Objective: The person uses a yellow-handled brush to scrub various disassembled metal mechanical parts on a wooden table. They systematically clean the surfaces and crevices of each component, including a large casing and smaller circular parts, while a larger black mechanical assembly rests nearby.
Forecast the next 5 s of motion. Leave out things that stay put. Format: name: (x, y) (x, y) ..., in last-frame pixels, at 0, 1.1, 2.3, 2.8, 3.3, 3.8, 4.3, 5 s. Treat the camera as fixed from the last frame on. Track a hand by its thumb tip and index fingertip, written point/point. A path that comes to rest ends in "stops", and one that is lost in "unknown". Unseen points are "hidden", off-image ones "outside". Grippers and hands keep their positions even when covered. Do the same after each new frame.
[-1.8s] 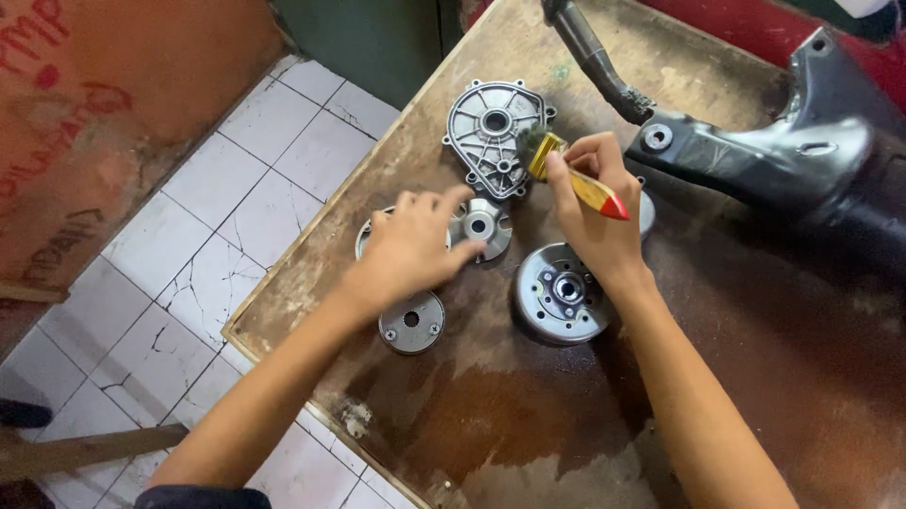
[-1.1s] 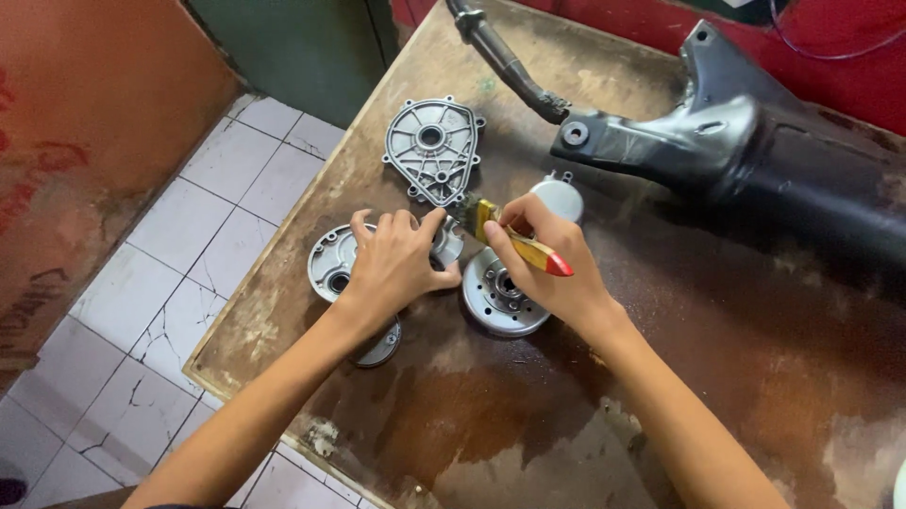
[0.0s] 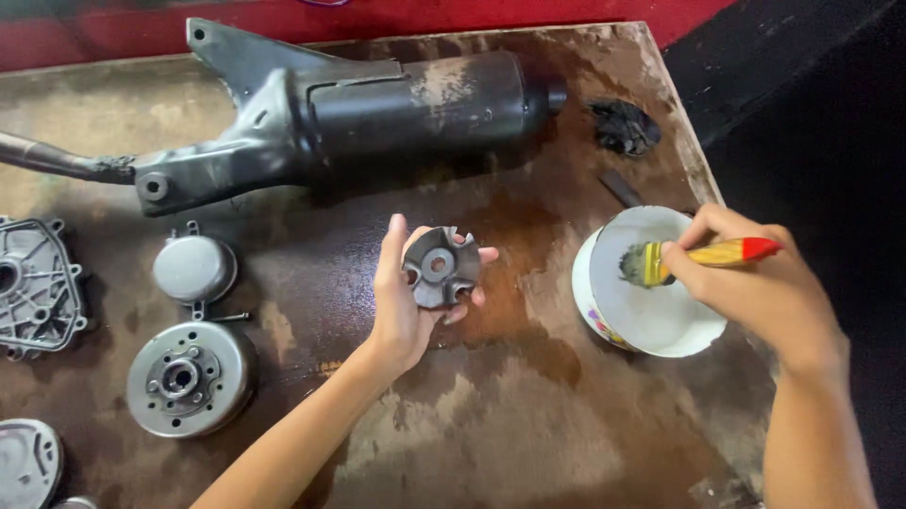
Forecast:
yellow-handled brush with red tip: (697, 256) (455, 309) (477, 275) (473, 273) (477, 272) (470, 279) (461, 294) (450, 305)
small lobed metal plate with center hole: (439, 266) (385, 243) (390, 244) (386, 248) (388, 246) (382, 248) (385, 249) (394, 251)
left hand: (392, 219)/(452, 245) (355, 222)/(404, 202) (360, 220)/(410, 203) (356, 219)/(407, 203) (353, 218)/(406, 202) (345, 216)/(399, 200) (349, 217)/(402, 203) (348, 215)/(408, 201)
right hand: (673, 246)/(687, 249) (441, 284)/(456, 284) (467, 257)/(480, 259) (452, 271)/(466, 272) (458, 271)/(472, 271) (449, 280)/(461, 284) (440, 291)/(456, 291) (436, 293)/(445, 292)

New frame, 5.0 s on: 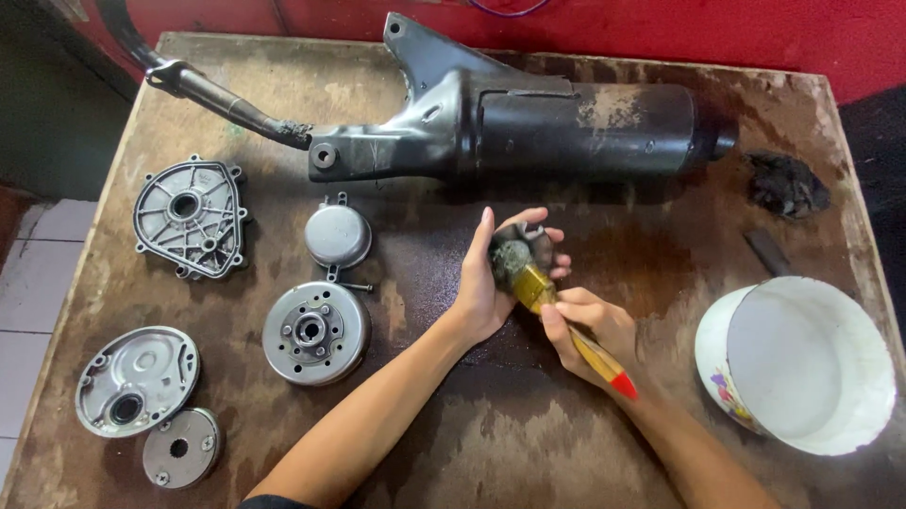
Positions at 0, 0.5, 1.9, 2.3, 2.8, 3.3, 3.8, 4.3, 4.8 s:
yellow-handled brush with red tip: (561, 317) (560, 313) (588, 295) (567, 324) (572, 320) (577, 306) (581, 300) (585, 293) (577, 296)
left hand: (483, 209)/(541, 207) (480, 211)/(555, 214) (470, 210)/(532, 210) (465, 210)/(528, 207) (466, 211)/(527, 209) (468, 210)/(520, 220) (469, 208)/(520, 218) (470, 210)/(522, 219) (481, 210)/(544, 209)
right hand: (548, 301)/(559, 303) (550, 301)/(559, 304) (569, 283)/(580, 292) (547, 306)/(553, 314) (564, 288)/(584, 293) (572, 282)/(587, 289) (574, 281)/(590, 281) (569, 279)/(586, 279) (566, 282)/(587, 280)

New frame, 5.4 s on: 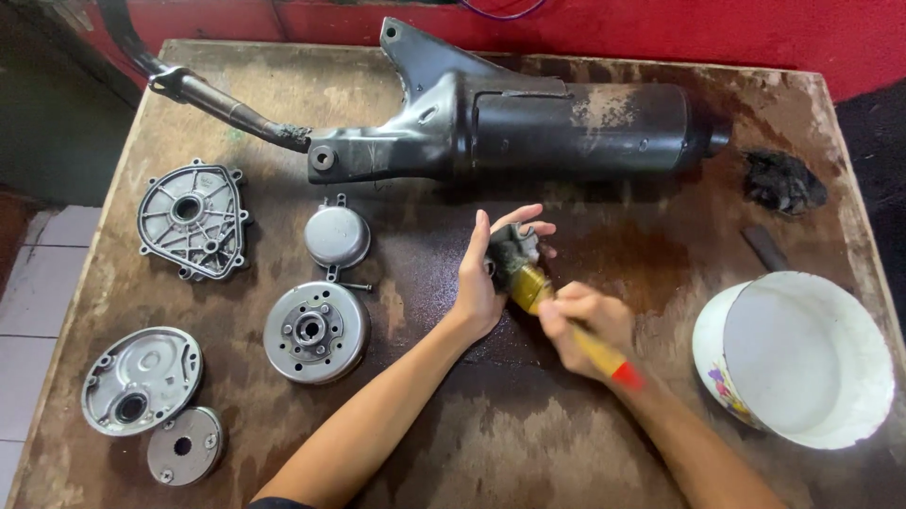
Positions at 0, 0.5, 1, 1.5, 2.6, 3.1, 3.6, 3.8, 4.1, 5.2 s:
yellow-handled brush with red tip: (563, 317) (569, 323) (571, 325) (572, 325) (574, 329) (592, 322) (580, 302) (575, 312) (572, 312) (580, 313)
left hand: (479, 212)/(541, 206) (477, 215)/(535, 209) (475, 216)/(532, 209) (469, 215)/(529, 210) (473, 213)/(521, 221) (453, 221)/(493, 231) (479, 213)/(535, 218) (465, 209)/(509, 215) (489, 212)/(537, 205) (466, 212)/(529, 201)
right hand: (541, 307)/(557, 306) (551, 305)/(564, 310) (553, 304)/(570, 310) (555, 299)/(570, 305) (551, 317)/(566, 320) (581, 321)/(602, 321) (562, 297)/(585, 291) (562, 295)/(584, 293) (557, 298)/(578, 296) (575, 295)/(594, 290)

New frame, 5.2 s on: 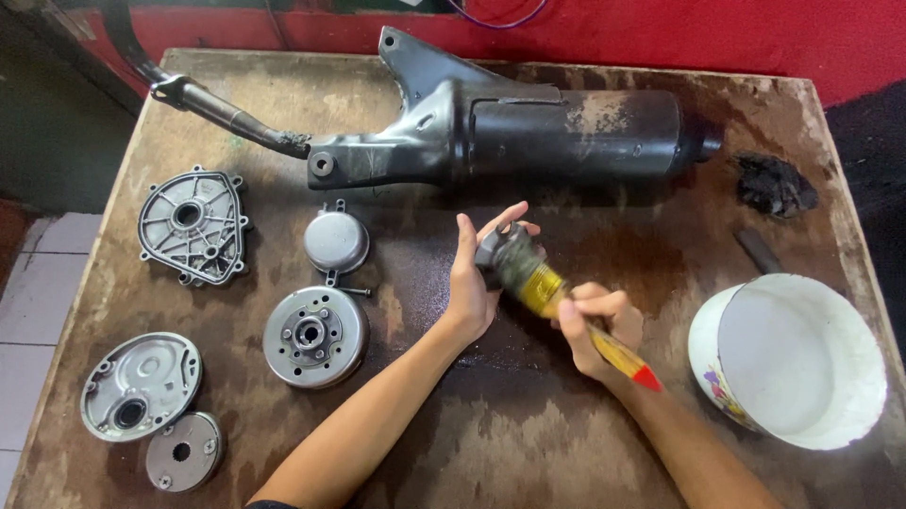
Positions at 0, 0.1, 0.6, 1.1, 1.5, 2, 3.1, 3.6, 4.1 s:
left hand: (462, 215)/(524, 204) (453, 214)/(520, 213) (434, 214)/(491, 223) (432, 211)/(491, 220) (435, 211)/(493, 219) (438, 211)/(493, 219) (454, 210)/(509, 224) stops
right hand: (570, 296)/(588, 290) (566, 302)/(583, 302) (549, 309)/(569, 312) (554, 308)/(567, 312) (568, 294)/(582, 297) (570, 288)/(586, 288) (560, 306)/(580, 306) (550, 312)/(567, 310) (553, 311)/(557, 319)

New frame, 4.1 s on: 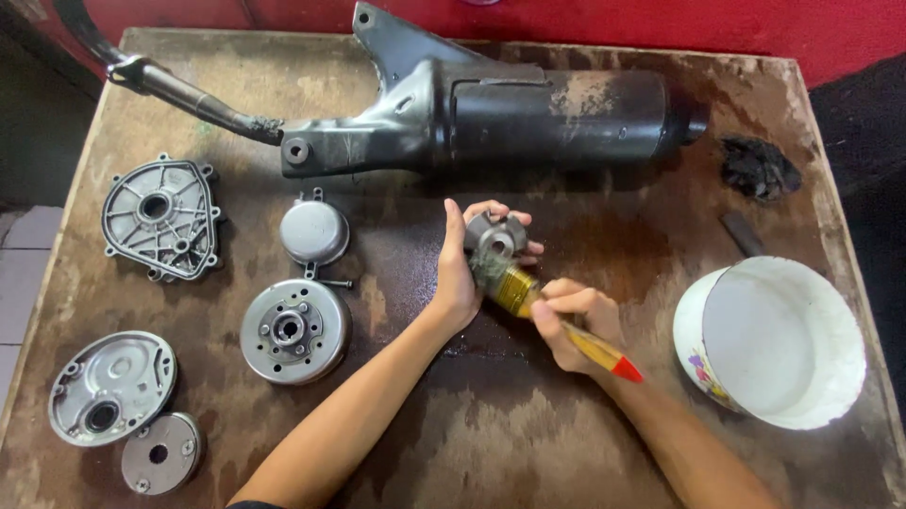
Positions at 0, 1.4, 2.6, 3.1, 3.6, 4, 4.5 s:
yellow-handled brush with red tip: (555, 317) (580, 280) (583, 304) (572, 306) (578, 302) (579, 288) (576, 291)
left hand: (444, 199)/(502, 209) (438, 202)/(510, 197) (439, 199)/(501, 208) (449, 200)/(515, 204) (460, 203)/(522, 205) (458, 204)/(517, 199) (454, 204)/(518, 197)
right hand: (544, 300)/(549, 308) (568, 271)/(587, 269) (565, 290)/(584, 293) (562, 288)/(580, 285) (569, 287)/(589, 282) (567, 279)/(585, 276) (563, 288)/(583, 283)

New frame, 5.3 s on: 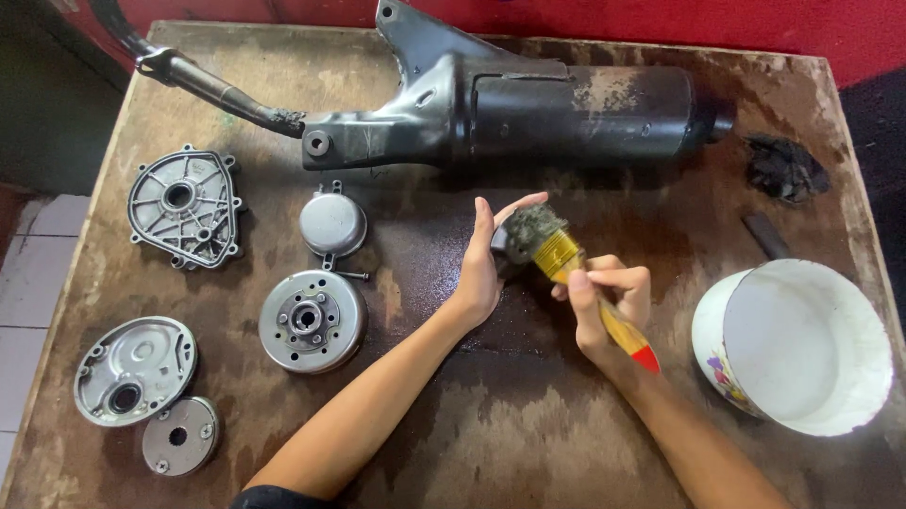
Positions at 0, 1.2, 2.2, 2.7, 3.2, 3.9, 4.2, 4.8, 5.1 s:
yellow-handled brush with red tip: (583, 287) (381, 255) (357, 248) (425, 227) (674, 327) outside (641, 275) (583, 286) (594, 319)
small lobed metal plate with center hole: (517, 242) (210, 223) (250, 301) (230, 310) stops
round metal end cap with mounting ears: (333, 223) (333, 223) (333, 223) (337, 218) (488, 239) (576, 256) (537, 238) (518, 236) (505, 231)
left hand: (475, 200)/(542, 199) (273, 205)/(282, 181) (268, 263)/(244, 251) (369, 228)/(332, 184) (511, 249)/(499, 199) (548, 214)/(600, 215) (510, 204)/(557, 198) (489, 204)/(534, 195) (474, 200)/(521, 188)
right hand: (574, 282)/(597, 275) (355, 243)/(374, 231) (328, 239)/(352, 234) (396, 207)/(423, 207) (633, 277)/(657, 293) (875, 295)/(896, 307) (610, 255)/(629, 259) (578, 274)/(598, 278) (592, 289)/(608, 294)

